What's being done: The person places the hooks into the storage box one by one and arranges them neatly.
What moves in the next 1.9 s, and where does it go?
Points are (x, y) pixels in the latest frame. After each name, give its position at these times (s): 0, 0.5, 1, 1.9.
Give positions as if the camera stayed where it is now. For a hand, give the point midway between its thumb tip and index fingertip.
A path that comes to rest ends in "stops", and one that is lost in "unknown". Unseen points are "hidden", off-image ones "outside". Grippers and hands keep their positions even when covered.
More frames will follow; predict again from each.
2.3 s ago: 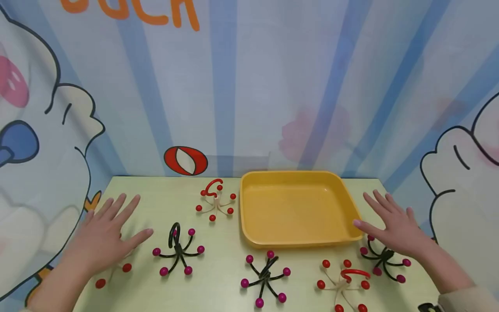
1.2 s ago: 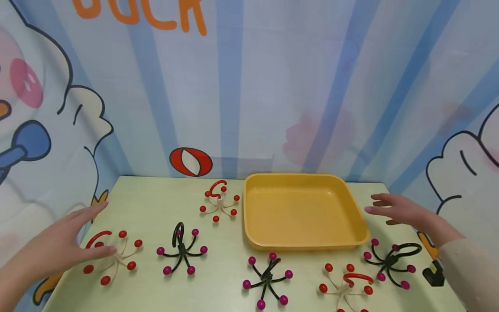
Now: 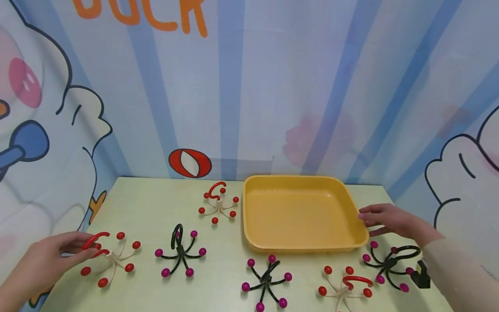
cream hook with red handle and red ball tips: (112, 257) (112, 258) (120, 245) (182, 190)
left hand: (108, 239) (109, 235) (117, 219) (180, 163)

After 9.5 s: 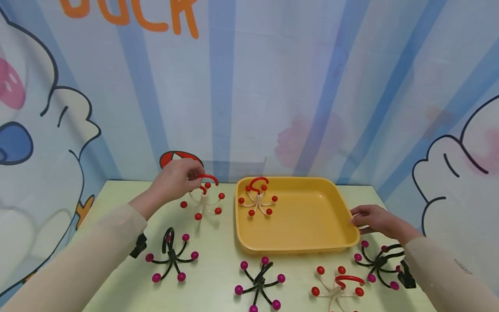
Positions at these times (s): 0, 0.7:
cream hook with red handle and red ball tips: (203, 198) (228, 178)
left hand: (205, 178) (228, 155)

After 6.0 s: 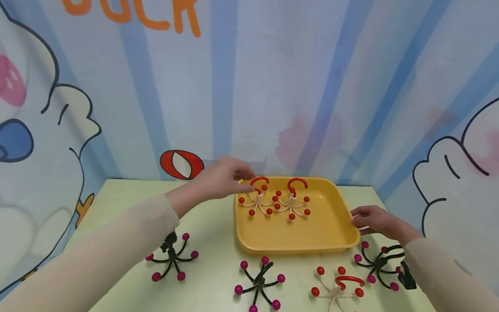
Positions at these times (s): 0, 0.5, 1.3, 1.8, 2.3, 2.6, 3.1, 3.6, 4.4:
black hook with magenta ball tips: (172, 253) (172, 253) (172, 253) (172, 253) (172, 253) (172, 253) (173, 253) (172, 252) (187, 222)
left hand: (255, 184) (226, 197) (190, 213) (177, 222) (182, 230) (181, 235) (181, 238) (179, 235) (189, 200)

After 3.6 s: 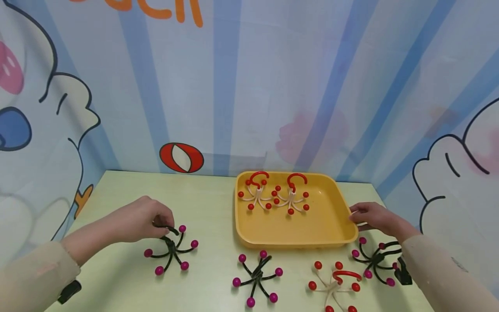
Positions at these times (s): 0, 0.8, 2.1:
black hook with magenta ball tips: (172, 245) (186, 216) (272, 187)
left hand: (178, 229) (189, 194) (275, 164)

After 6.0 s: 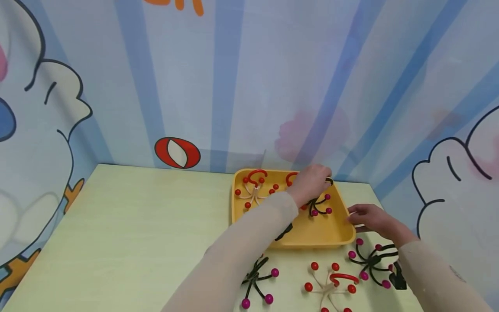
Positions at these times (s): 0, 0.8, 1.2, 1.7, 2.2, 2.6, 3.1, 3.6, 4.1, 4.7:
black hook with magenta ball tips: (253, 276) (253, 276) (253, 276) (253, 276) (253, 276) (253, 276) (253, 276) (254, 275) (253, 278) (257, 255)
left hand: (324, 181) (301, 194) (285, 202) (264, 211) (257, 230) (258, 246) (257, 257) (253, 257) (255, 257) (260, 234)

